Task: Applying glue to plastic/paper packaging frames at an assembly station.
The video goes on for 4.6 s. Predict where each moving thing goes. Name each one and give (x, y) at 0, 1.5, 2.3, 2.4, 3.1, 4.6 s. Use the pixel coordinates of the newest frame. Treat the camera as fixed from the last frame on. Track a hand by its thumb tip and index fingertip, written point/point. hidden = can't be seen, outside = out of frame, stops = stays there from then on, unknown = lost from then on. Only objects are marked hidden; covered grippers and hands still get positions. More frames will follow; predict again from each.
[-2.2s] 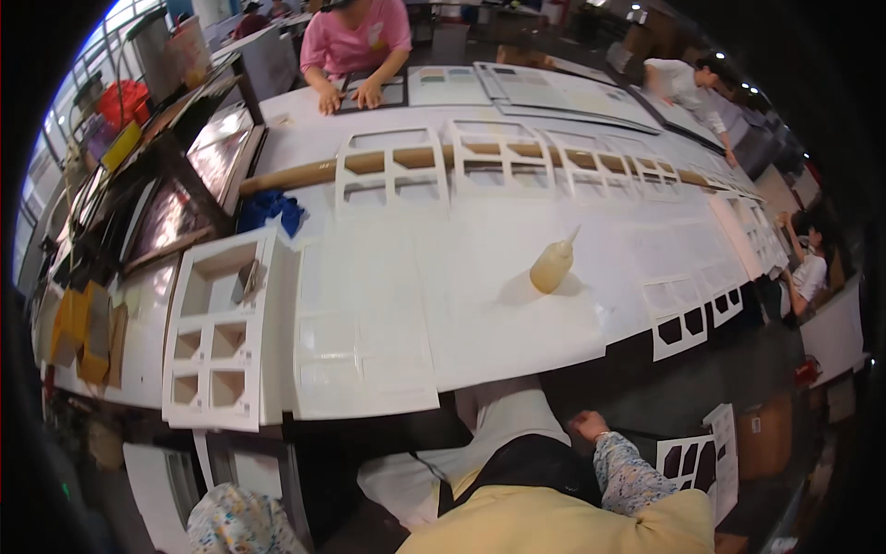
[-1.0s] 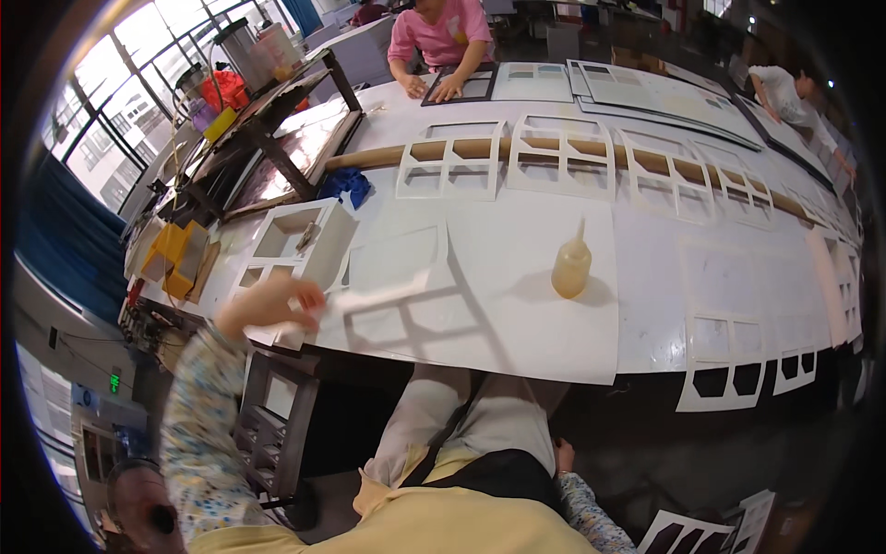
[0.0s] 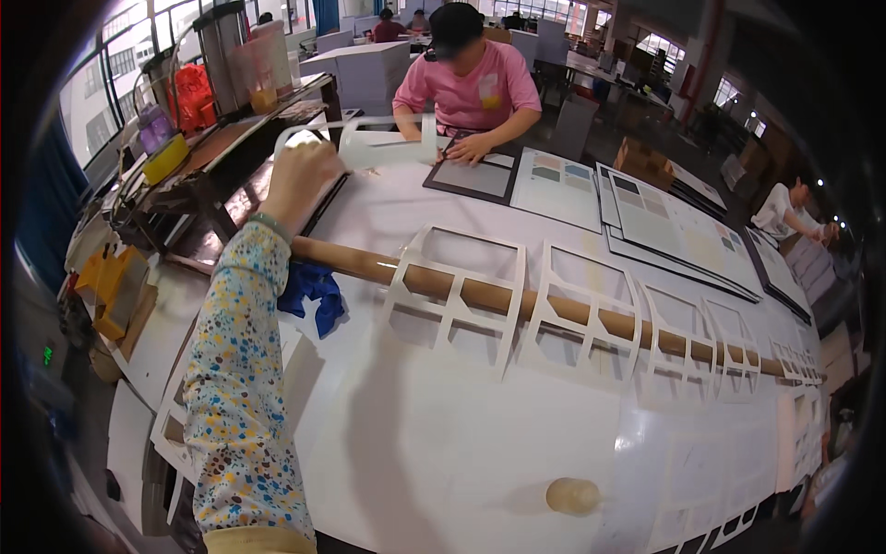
white cut-out packaging frame: (363, 143) (345, 244) stops
left hand: (331, 173)/(329, 154) outside (437, 517)/(445, 507) (435, 517)/(442, 507) outside outside
right hand: outside outside (643, 516)/(654, 513) (644, 515)/(654, 512) outside outside

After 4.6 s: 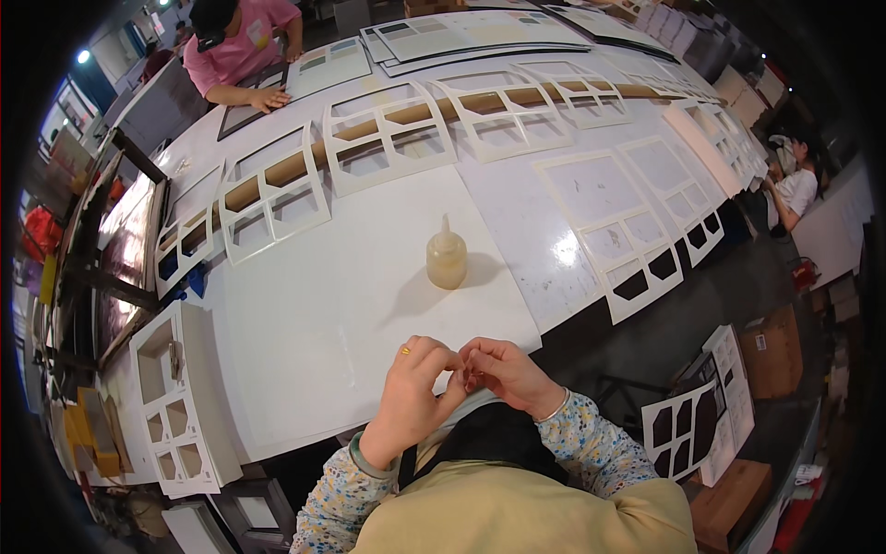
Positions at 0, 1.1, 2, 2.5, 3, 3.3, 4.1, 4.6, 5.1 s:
left hand: (453, 373)/(454, 368) (464, 354)/(459, 358) (485, 353)/(481, 342) (487, 360)/(476, 355) (214, 429)/(190, 425) (218, 429)/(206, 434) (209, 435)/(200, 434) (308, 476)/(297, 472) (296, 511)/(289, 515)
right hand: (473, 352)/(461, 362) (482, 345)/(461, 357) (489, 332)/(472, 332) (520, 302)/(506, 313) (502, 285)/(498, 298) (494, 288)/(489, 296) (496, 290)/(496, 296) (516, 275)/(511, 263) (513, 278)/(516, 266)

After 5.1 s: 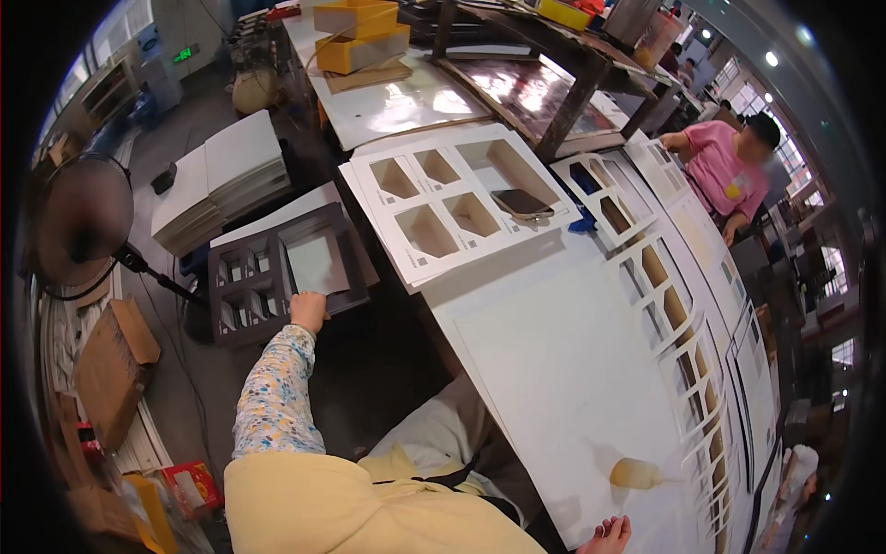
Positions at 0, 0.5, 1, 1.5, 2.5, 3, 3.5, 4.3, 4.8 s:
glue squeeze bottle: (635, 474) (635, 474) (635, 474) (635, 474) (635, 474) (635, 474) (646, 494) (649, 549) (678, 511)
white cut-out frame with dark back: (284, 274) (282, 274) (274, 270) (282, 265) (289, 256) (341, 262) (795, 329) (567, 469) (563, 460)
left hand: (325, 316)/(318, 307) (325, 307)/(321, 297) (315, 287)/(309, 275) (315, 287)/(314, 281) (287, 255)/(287, 251) unknown
right hand: (621, 519)/(624, 515) (619, 513)/(623, 509) (611, 505)/(616, 500) (606, 513)/(610, 508) (603, 516)/(608, 513) (601, 473)/(632, 481) (625, 480)/(636, 486) (623, 546)/(639, 551) (677, 514)/(689, 505)

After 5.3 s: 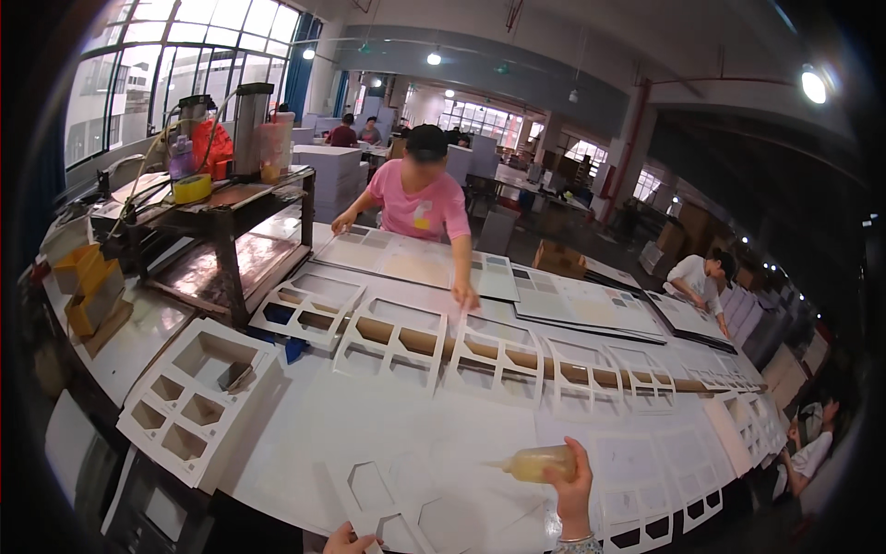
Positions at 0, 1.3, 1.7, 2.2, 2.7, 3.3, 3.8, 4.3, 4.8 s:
glue squeeze bottle: (540, 464) (535, 455) (547, 451) (545, 447) (552, 433) (328, 470) (274, 468) (283, 470) (290, 467)
white cut-out frame with dark back: (422, 515) (428, 504) (425, 511) (428, 506) (428, 507) (456, 506) stops
white cut-out packaging frame: (583, 378) (583, 378) (583, 378) (583, 378) (583, 378) (583, 378) (585, 367) (557, 366) (547, 365)
left hand: (375, 534)/(372, 522) (366, 508)/(362, 495) (363, 510)/(355, 494) (357, 509)/(348, 490) (352, 507)/(342, 488) (352, 486)/(326, 461) (294, 477)/(272, 463) (304, 477)/(284, 466) (310, 473)/(292, 469)
right hand: (543, 468)/(562, 442) (533, 461)/(563, 439) (557, 453)/(576, 448) (561, 447)/(570, 447) (578, 439)/(556, 434) (467, 438)/(470, 434) (544, 395)/(558, 392) (509, 381)/(519, 374) (570, 442)/(585, 433)

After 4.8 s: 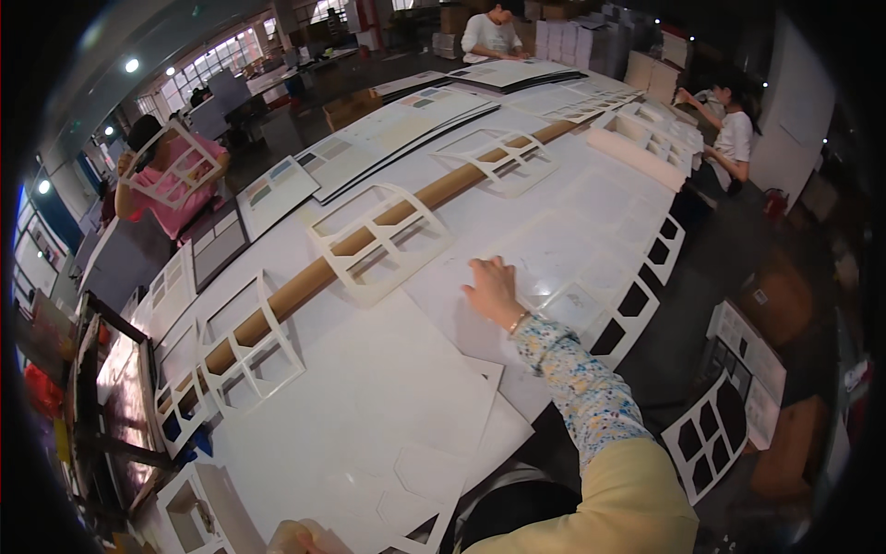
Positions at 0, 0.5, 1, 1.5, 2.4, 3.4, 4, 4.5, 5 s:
glue squeeze bottle: (292, 540) (291, 542) (291, 525) (362, 515) (444, 393) (387, 533) (389, 548) (364, 524) (365, 508)
blue cloth: (198, 442) (198, 442) (198, 442) (198, 442) (201, 437) outside outside (290, 535) (266, 511)
left hand: (303, 532)/(297, 536) (300, 532)/(293, 533) (319, 523)/(298, 516) (393, 527)/(353, 509) (214, 438)/(204, 441) outside/(277, 540) (291, 553)/(295, 536) (287, 527)/(290, 527) (265, 531)/(296, 538)
right hand: (462, 291)/(470, 269) (521, 299)/(520, 282) (475, 320)/(473, 305) (397, 543)/(359, 493) (474, 445)/(449, 412) (423, 552)/(380, 509) outside/(382, 538) (397, 529)/(357, 507) (399, 505)/(356, 492)

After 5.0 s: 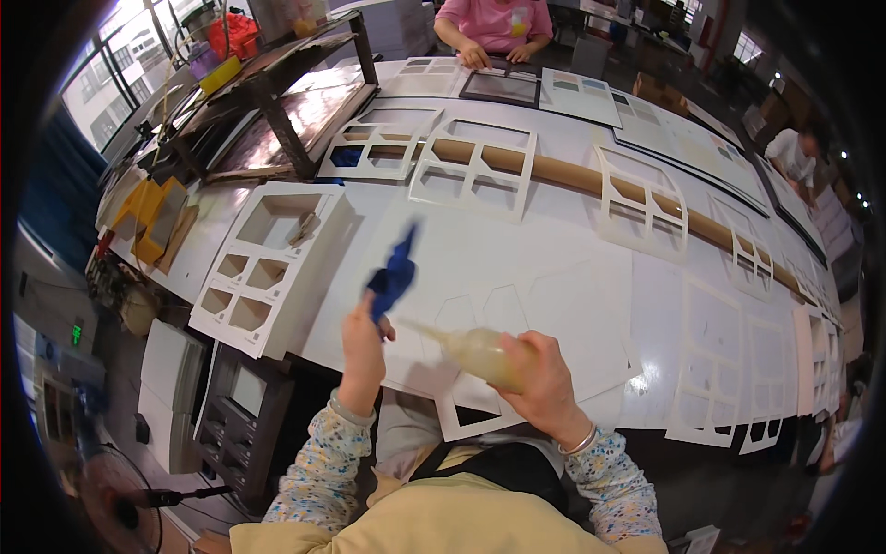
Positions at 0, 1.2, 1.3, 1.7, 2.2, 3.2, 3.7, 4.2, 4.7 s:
glue squeeze bottle: (487, 356) (475, 343) (480, 347) (494, 356) (466, 402) (321, 403) (155, 424) (143, 486) (161, 512)
blue cloth: (393, 277) (396, 329) (363, 291) (386, 244) (383, 240) (383, 240) (383, 240) hidden hidden
left hand: (366, 289)/(381, 320) (417, 309)/(421, 301) (370, 272)/(376, 269) (360, 244)/(358, 226) (429, 326)/(444, 322) (277, 347)/(276, 367) (125, 379)/(128, 349) (107, 468)/(120, 480) outside
right hand: (506, 380)/(507, 338) (465, 379)/(498, 321) (467, 383)/(492, 329) (483, 396)/(504, 336) (475, 441)/(463, 377) (324, 438)/(344, 382) (167, 454)/(180, 411) (154, 490)/(159, 470) (149, 507)/(163, 505)

